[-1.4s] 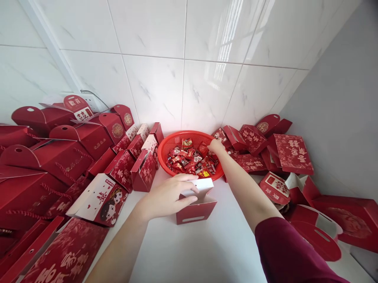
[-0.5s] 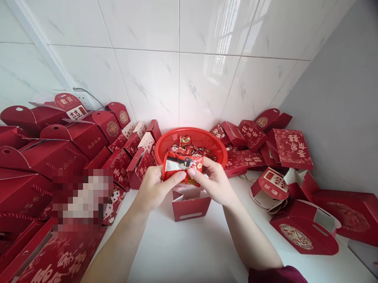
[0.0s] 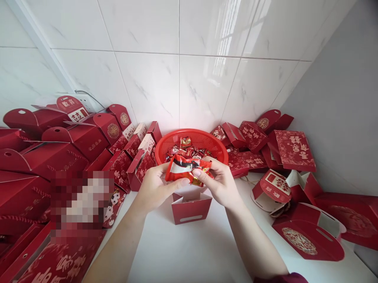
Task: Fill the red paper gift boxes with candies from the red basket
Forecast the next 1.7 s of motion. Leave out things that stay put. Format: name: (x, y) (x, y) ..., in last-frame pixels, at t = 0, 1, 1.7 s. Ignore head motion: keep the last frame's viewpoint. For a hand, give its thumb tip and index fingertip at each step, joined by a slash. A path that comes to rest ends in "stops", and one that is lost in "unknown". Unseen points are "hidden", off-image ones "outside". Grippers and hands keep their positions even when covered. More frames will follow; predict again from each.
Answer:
large red snack packet: (188, 170) (182, 168) (200, 176)
left hand: (188, 178)/(189, 169) (176, 172)/(178, 166) (192, 207)/(197, 193)
right hand: (194, 170)/(195, 175) (182, 181)/(181, 171) (206, 181)/(209, 180)

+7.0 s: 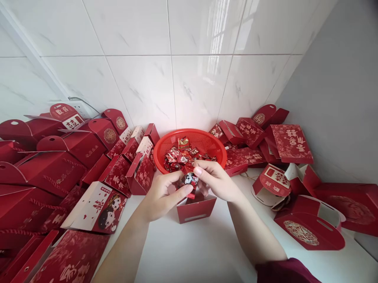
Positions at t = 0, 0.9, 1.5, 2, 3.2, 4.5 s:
plain red gift box with slot window: (196, 208) (196, 208) (196, 208) (196, 208) (195, 201) (193, 202)
small candy in cartoon-print wrapper: (191, 182) (197, 190) (193, 182) (193, 181) (232, 147) hidden
left hand: (193, 187)/(195, 188) (195, 196)/(187, 205) (191, 185)/(186, 198) (192, 186)/(188, 197) (190, 200)/(195, 187) (188, 201)/(194, 194)
right hand: (192, 170)/(198, 181) (192, 177)/(202, 193) (193, 170)/(199, 186) (192, 170)/(198, 186) (235, 155)/(243, 142) (198, 158)/(201, 156)

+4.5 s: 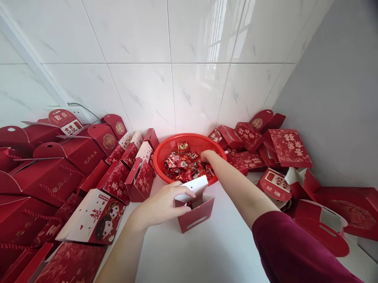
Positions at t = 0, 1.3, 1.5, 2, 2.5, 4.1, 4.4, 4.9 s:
plain red gift box with slot window: (196, 209) (198, 214) (198, 214) (198, 214) (207, 221) (199, 213) (201, 215) (199, 220)
pink and gold wrapped candy: hidden (193, 187) (189, 186) (203, 176) (274, 235) hidden hidden hidden
left hand: (190, 209)/(196, 201) (189, 191)/(184, 201) (187, 188)/(184, 197) (187, 189)/(190, 187) (196, 235)/(197, 220) (191, 199)/(197, 201) (193, 204)/(203, 201) (196, 209)/(191, 219)
right hand: (199, 163)/(201, 161) (192, 196)/(189, 184) (191, 189)/(189, 187) (209, 179)/(206, 175) (281, 227)/(277, 219) unknown

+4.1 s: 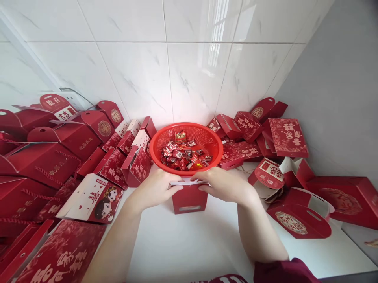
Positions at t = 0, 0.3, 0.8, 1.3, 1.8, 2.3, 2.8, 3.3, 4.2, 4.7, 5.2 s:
plain red gift box with slot window: (190, 197) (192, 200) (191, 205) (127, 238) (120, 212) (123, 198) (123, 198) (115, 195) stops
left hand: (182, 184)/(188, 187) (183, 189)/(194, 187) (186, 193)/(182, 202) (111, 243)/(108, 250) (106, 210)/(106, 213) (109, 195)/(108, 194) (110, 192)/(104, 179) (204, 199)/(209, 193) unknown

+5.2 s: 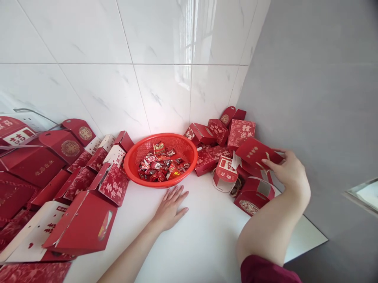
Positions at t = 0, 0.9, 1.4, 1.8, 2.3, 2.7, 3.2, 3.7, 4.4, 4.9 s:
red gift box with gold emblem and red cord: (254, 197) (254, 197) (199, 216) (160, 202) (141, 179) (145, 183) (147, 174) (167, 213) (151, 226) (156, 214)
left hand: (187, 209)/(189, 192) (188, 208)/(190, 192) (184, 196)/(181, 182) (148, 194)/(139, 208) (122, 183)/(126, 186) (135, 178)/(125, 190) (131, 184)/(124, 198) (163, 228)/(162, 216) (152, 225)/(163, 203) (155, 197)/(150, 208)

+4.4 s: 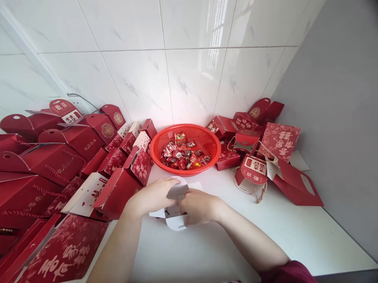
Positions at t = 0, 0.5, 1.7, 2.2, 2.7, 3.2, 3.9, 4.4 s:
red gift box with gold emblem and red cord: (175, 204) (179, 196) (183, 199) stops
red and gold wrapped candy: hidden hidden hidden hidden hidden (196, 157) (187, 176) (185, 182)
left hand: (176, 204)/(186, 187) (177, 181)/(172, 189) (172, 177)/(174, 171) (171, 172)/(173, 173) (172, 172)/(173, 173) (172, 172)/(173, 172) (173, 172)/(174, 171) (174, 174)/(171, 175)
right hand: (187, 222)/(188, 220) (190, 204)/(190, 205) (191, 151)/(184, 146) (179, 163)/(180, 162) (175, 170)/(179, 176) (193, 161)/(184, 154) (186, 169)/(191, 177) (197, 177)/(197, 184)

